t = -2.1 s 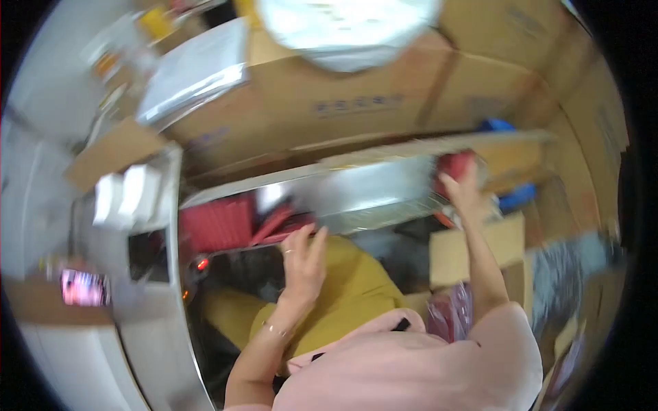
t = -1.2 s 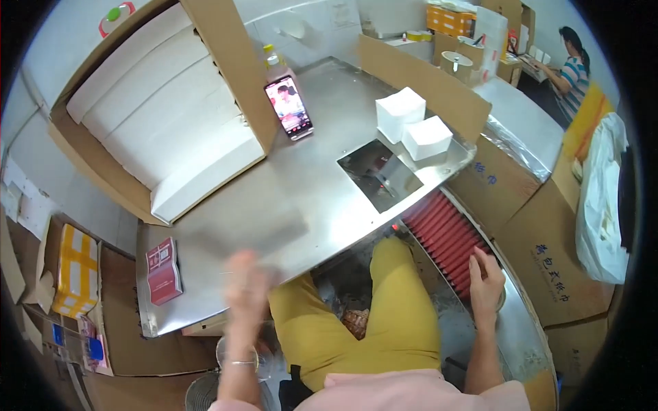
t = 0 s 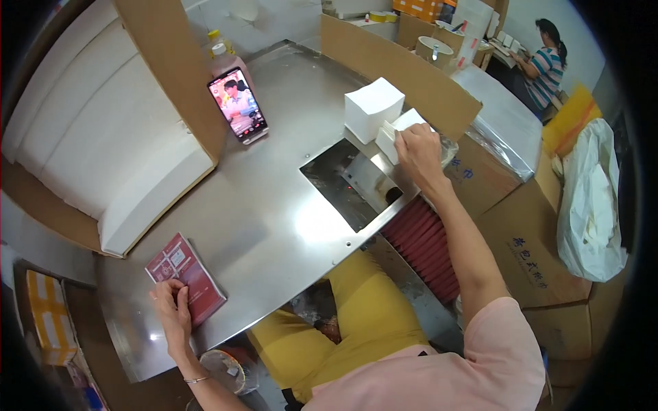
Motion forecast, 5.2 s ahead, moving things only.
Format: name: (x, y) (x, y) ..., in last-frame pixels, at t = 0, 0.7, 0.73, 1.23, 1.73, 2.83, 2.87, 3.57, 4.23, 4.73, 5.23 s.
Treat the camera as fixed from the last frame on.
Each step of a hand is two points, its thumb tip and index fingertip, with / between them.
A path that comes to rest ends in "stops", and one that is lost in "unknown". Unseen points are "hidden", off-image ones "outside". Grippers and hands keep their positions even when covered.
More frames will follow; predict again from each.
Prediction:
red tissue pouch: (186, 277) (286, 225) (284, 223) (283, 244) (312, 248) (370, 182) (370, 182) hidden hidden hidden hidden
red tissue pouch: hidden hidden hidden hidden hidden (187, 267) (195, 262) (291, 244) (302, 236) (301, 199) (370, 189)
folded white tissues: hidden hidden hidden (400, 129) (318, 244) hidden hidden hidden hidden hidden hidden
left hand: (183, 290)/(180, 289) (315, 266)/(274, 229) (311, 264)/(271, 229) (313, 264)/(270, 243) (312, 277)/(295, 248) (193, 285)/(189, 272) (207, 281)/(200, 263) (302, 265)/(280, 237) (302, 259)/(289, 245) (316, 270)/(293, 224) (200, 305)/(194, 296)
right hand: (396, 136)/(401, 142) (282, 246)/(276, 234) (280, 250)/(275, 239) (393, 138)/(398, 141) (343, 242)/(322, 230) (401, 142)/(403, 141) (403, 143)/(402, 140) (318, 239)/(308, 229) (413, 151)/(407, 133) (308, 214)/(303, 205) (397, 151)/(401, 144)

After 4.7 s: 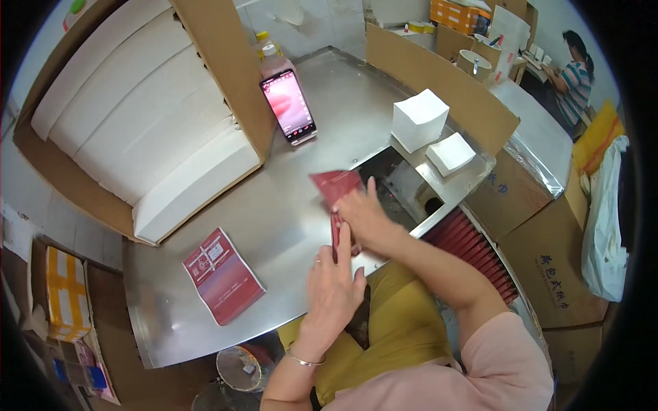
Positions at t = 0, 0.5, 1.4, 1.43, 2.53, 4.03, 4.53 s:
red tissue pouch: (342, 203) (409, 198) hidden hidden hidden hidden hidden
red tissue pouch: hidden (222, 272) (336, 224) (333, 226) (342, 237) hidden hidden
red tissue pouch: hidden hidden hidden hidden hidden (356, 239) (322, 243)
left hand: (354, 274)/(338, 227) (232, 300)/(227, 291) (352, 270)/(323, 231) (351, 266)/(321, 228) (344, 275)/(332, 237) (351, 266)/(346, 249) (331, 264)/(311, 236)
right hand: (348, 219)/(344, 210) (437, 162)/(441, 155) (338, 256)/(332, 238) (332, 258)/(325, 241) (360, 279)/(349, 264) (410, 195)/(402, 175) (367, 224)/(365, 213)

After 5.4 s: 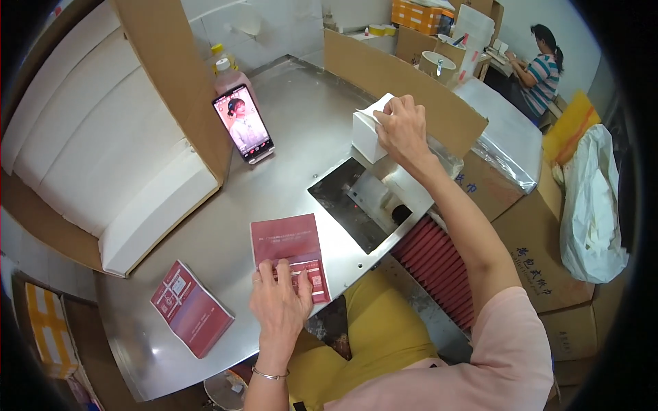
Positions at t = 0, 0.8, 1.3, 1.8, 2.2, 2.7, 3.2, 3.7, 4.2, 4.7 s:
tall stack of white tissues: (372, 130) (372, 130) (372, 130) (376, 142) (401, 156) stops
red tissue pouch: (289, 258) (320, 261) (336, 217) (378, 203) (378, 203) hidden hidden hidden hidden hidden
red tissue pouch: hidden hidden hidden (190, 302) (236, 284) (329, 257) (299, 262) (301, 258) (318, 261) (319, 220)
folded white tissues: (378, 109) (351, 146) hidden hidden hidden hidden hidden hidden hidden hidden
folded white tissues: hidden hidden hidden hidden (406, 137) (363, 169) hidden hidden hidden hidden
left hand: (300, 275)/(286, 265) (323, 285)/(313, 263) (303, 299)/(293, 266) (196, 327)/(192, 317) (251, 307)/(252, 294) (325, 288)/(318, 273) (309, 282)/(287, 255) (317, 280)/(290, 265) (319, 279)/(307, 263) (305, 295)/(292, 259)
right hand: (378, 126)/(377, 120) (365, 179)/(354, 158) (337, 215)/(336, 207) (376, 150)/(375, 124) (394, 154)/(398, 145) (375, 197)/(364, 177) (342, 239)/(336, 228) (395, 152)/(400, 153) (403, 155)/(399, 140) (321, 225)/(319, 214)

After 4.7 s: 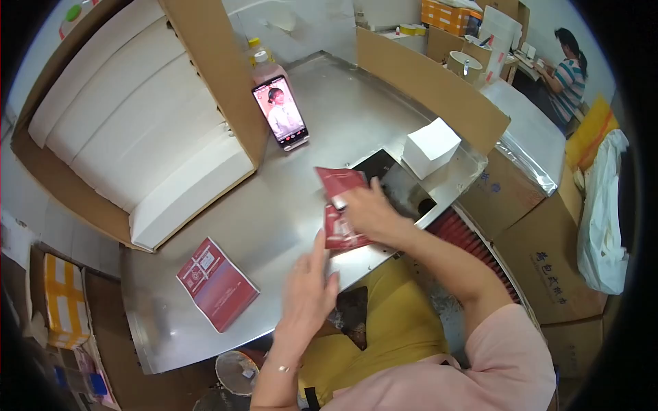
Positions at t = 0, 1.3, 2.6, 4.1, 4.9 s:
red tissue pouch: hidden (342, 238) (331, 221) hidden hidden
red tissue pouch: hidden hidden hidden (316, 244) (328, 236)
left hand: (327, 279)/(317, 241) (336, 278)/(323, 248) (349, 272)/(329, 229) (317, 265)/(308, 239) (335, 278)/(320, 240)
right hand: (347, 213)/(345, 203) (359, 272)/(346, 260) (336, 238)/(332, 227) (365, 220)/(359, 206) (342, 274)/(331, 261)

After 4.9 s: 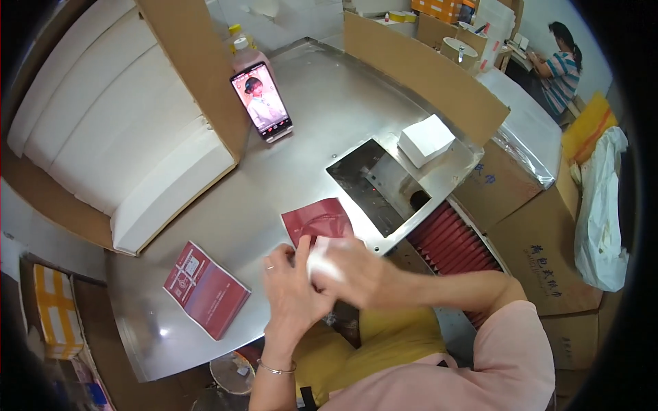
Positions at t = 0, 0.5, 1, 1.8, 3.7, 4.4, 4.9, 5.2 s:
red tissue pouch: (320, 232) (376, 198) (400, 189) hidden hidden hidden hidden hidden
red tissue pouch: hidden hidden (276, 264) (322, 216) (397, 185) hidden hidden hidden
red tissue pouch: hidden hidden hidden hidden (232, 268) (317, 217) (311, 237) (314, 240)
left hand: (328, 277)/(311, 237) (269, 307)/(269, 300) (280, 285)/(279, 269) (339, 260)/(309, 223) (237, 294)/(234, 288) (334, 264)/(305, 223) (329, 261)/(304, 238) (337, 269)/(308, 246)
right hand: (335, 272)/(324, 259) (387, 186)/(387, 182) (421, 140)/(425, 144) (321, 244)/(316, 234) (419, 144)/(422, 144) (317, 246)/(315, 236) (423, 148)/(427, 149) (421, 146)/(426, 151)

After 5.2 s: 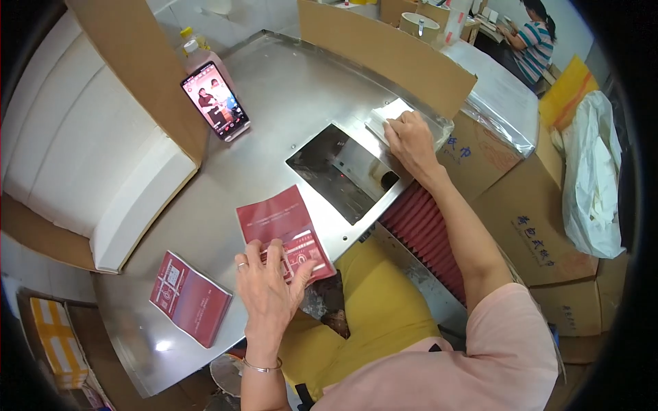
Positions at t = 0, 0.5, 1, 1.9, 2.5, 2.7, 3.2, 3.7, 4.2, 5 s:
red tissue pouch: (285, 236) (291, 235) (281, 203) (369, 180) hidden hidden hidden hidden hidden hidden
red tissue pouch: hidden hidden hidden (191, 282) (265, 251) (290, 241) (278, 231) (269, 231) (273, 248) (266, 239)
folded white tissues: hidden hidden hidden hidden (396, 115) (400, 110) (302, 262) hidden hidden hidden
left hand: (310, 264)/(277, 244) (299, 256)/(280, 244) (302, 260)/(274, 217) (196, 308)/(194, 302) (269, 270)/(267, 262) (298, 261)/(295, 255) (295, 278)/(263, 247) (298, 262)/(244, 230) (302, 264)/(265, 243) (296, 265)/(253, 248)
right hand: (385, 127)/(391, 131) (400, 127)/(394, 112) (281, 215)/(278, 206) (388, 127)/(395, 132) (395, 128)/(395, 119) (401, 121)/(396, 108) (315, 283)/(295, 272) (268, 249)/(261, 240) (394, 135)/(402, 136) (396, 133)/(404, 135)

